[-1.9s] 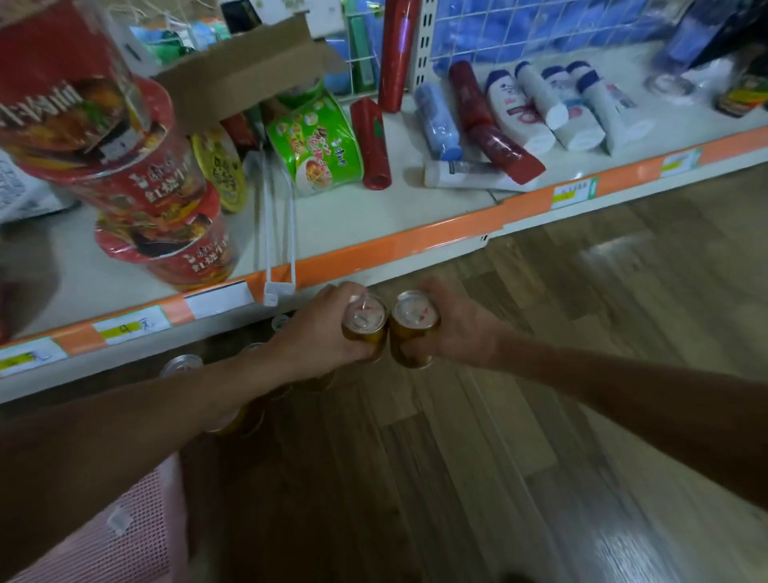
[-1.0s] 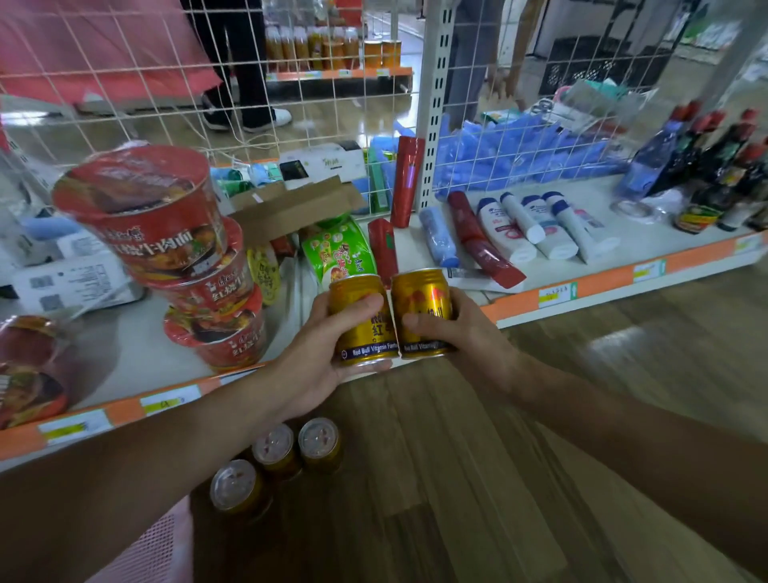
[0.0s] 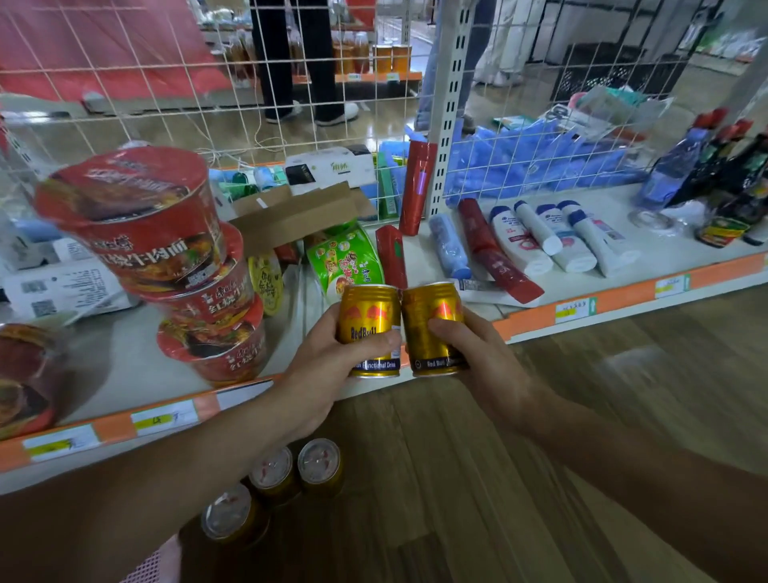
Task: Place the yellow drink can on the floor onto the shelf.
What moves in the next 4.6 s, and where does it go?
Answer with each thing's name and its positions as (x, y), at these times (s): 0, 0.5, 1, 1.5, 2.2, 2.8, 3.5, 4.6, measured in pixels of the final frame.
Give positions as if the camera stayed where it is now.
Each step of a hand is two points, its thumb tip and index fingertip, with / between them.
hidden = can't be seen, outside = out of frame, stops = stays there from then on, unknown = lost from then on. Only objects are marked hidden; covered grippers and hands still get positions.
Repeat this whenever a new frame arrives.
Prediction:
yellow drink can: (371, 331) (359, 378) hidden hidden hidden hidden hidden hidden
yellow drink can: (433, 328) (430, 376) hidden hidden hidden hidden hidden hidden
left hand: (404, 346)/(382, 310) (404, 387)/(370, 352) unknown
right hand: (429, 327)/(417, 314) (408, 380)/(412, 365) unknown

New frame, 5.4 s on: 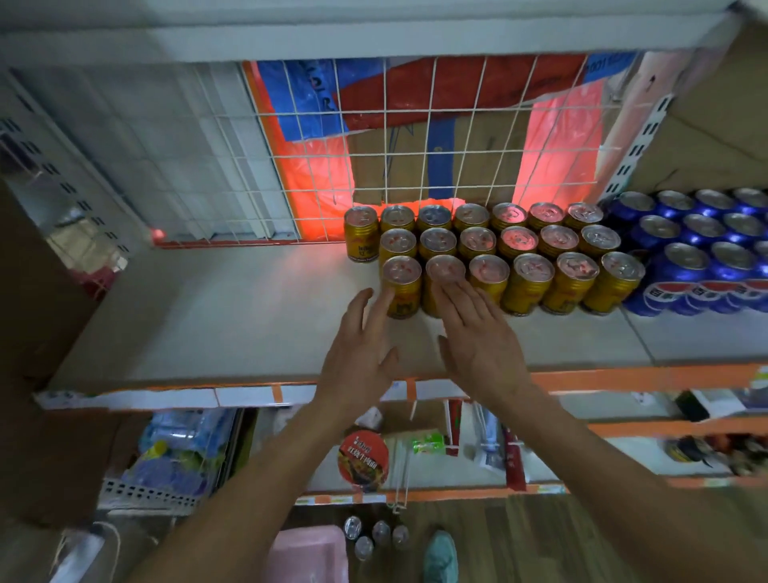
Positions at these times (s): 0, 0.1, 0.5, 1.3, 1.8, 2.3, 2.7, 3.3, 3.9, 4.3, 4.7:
yellow drink can: (382, 531) (382, 531) (382, 531) (382, 531) (382, 531) (389, 536) (395, 539) (398, 530) (397, 533) (399, 527) (394, 550)
yellow drink can: (401, 536) (401, 536) (401, 536) (401, 536) (401, 536) (408, 535) (418, 540) (422, 534) (424, 530) (424, 526) (420, 554)
left hand: (394, 347)/(389, 285) (387, 379)/(382, 323) (337, 570)/(346, 512) outside/(378, 560) (386, 544)/(384, 513) (395, 550)/(390, 517) (404, 547)/(398, 515) (401, 532)/(400, 513) (408, 545)/(403, 510) (411, 535)/(403, 506) (404, 553)/(396, 529)
right hand: (446, 336)/(442, 284) (440, 369)/(439, 316) (406, 577)/(405, 510) outside/(413, 567) (395, 556)/(404, 522) (400, 547)/(410, 522) (411, 544)/(417, 517) (408, 544)/(423, 513) (413, 537)/(422, 511) (416, 532)/(421, 510) (413, 555)/(417, 537)

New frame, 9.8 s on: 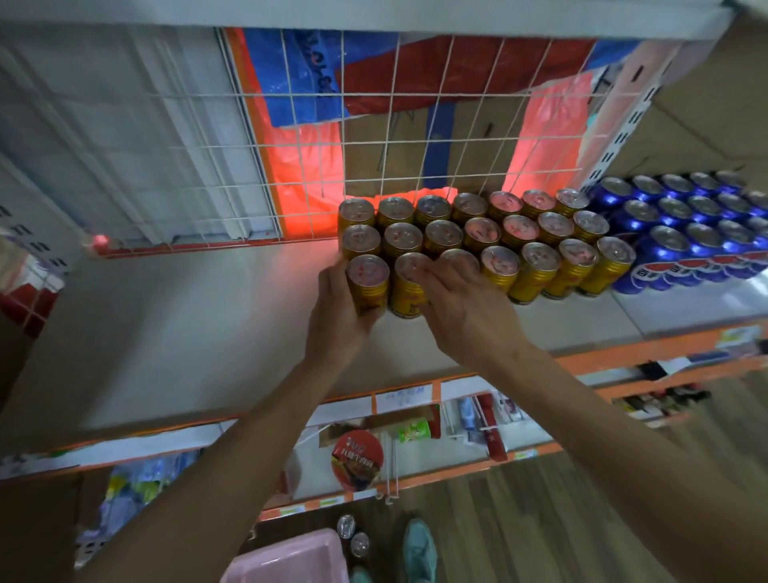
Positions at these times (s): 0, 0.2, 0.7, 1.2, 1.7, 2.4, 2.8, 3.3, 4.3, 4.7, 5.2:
yellow drink can: (346, 527) (346, 527) (346, 527) (346, 527) (346, 527) (346, 527) (351, 528) (351, 531) outside outside outside
yellow drink can: (360, 545) (360, 545) (360, 545) (360, 545) (360, 545) (360, 545) (363, 545) (375, 527) outside outside outside
left hand: (383, 310)/(352, 264) (384, 311)/(355, 261) (408, 438)/(388, 377) outside outside (346, 539)/(350, 506) (354, 540)/(350, 517) (361, 538)/(350, 509) outside outside outside/(345, 540)
right hand: (435, 307)/(417, 268) (442, 351)/(434, 305) (461, 425)/(452, 374) outside/(461, 549) outside/(401, 561) (356, 565)/(356, 525) (359, 559)/(361, 532) (371, 532)/(376, 505) outside/(378, 580) outside (426, 555)/(408, 513)

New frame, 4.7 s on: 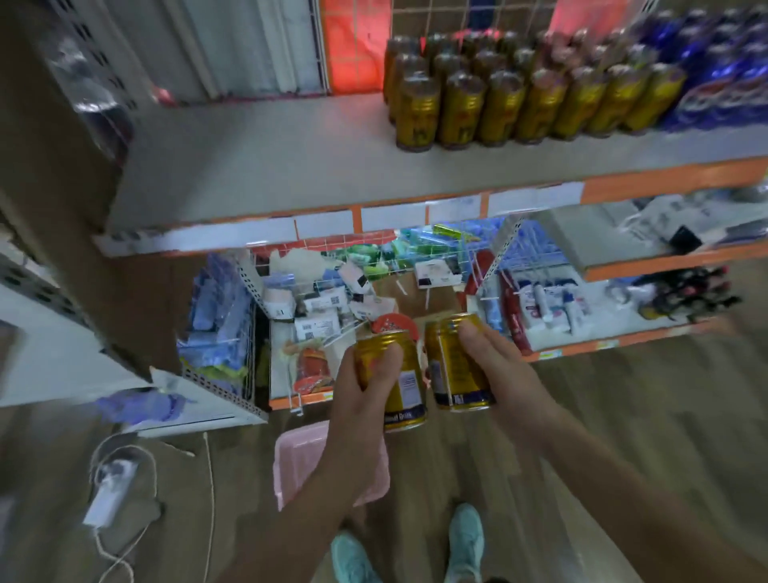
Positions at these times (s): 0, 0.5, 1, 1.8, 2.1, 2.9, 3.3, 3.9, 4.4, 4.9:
yellow drink can: (391, 380) (426, 268) (448, 174) (335, 148) (339, 147) (340, 148) (341, 133) (343, 126) (357, 101) (369, 85)
yellow drink can: (460, 362) (510, 246) (528, 144) (396, 147) (395, 143) (373, 132) (355, 90) (356, 64) (364, 49) (364, 49)
left hand: (400, 356)/(400, 340) (442, 223)/(425, 233) (473, 138)/(423, 144) (359, 169)/(325, 129) (372, 177)/(327, 115) (355, 179)/(338, 121) (356, 162)/(338, 106) (358, 154)/(339, 97) (379, 121)/(352, 81) (390, 106)/(356, 71)
right hand: (455, 323)/(438, 326) (504, 195)/(479, 211) (515, 109)/(497, 105) (386, 170)/(393, 127) (394, 170)/(395, 98) (390, 152)/(375, 116) (379, 96)/(371, 93) (379, 59)/(366, 47) (390, 47)/(382, 23) (424, 72)/(414, 52)

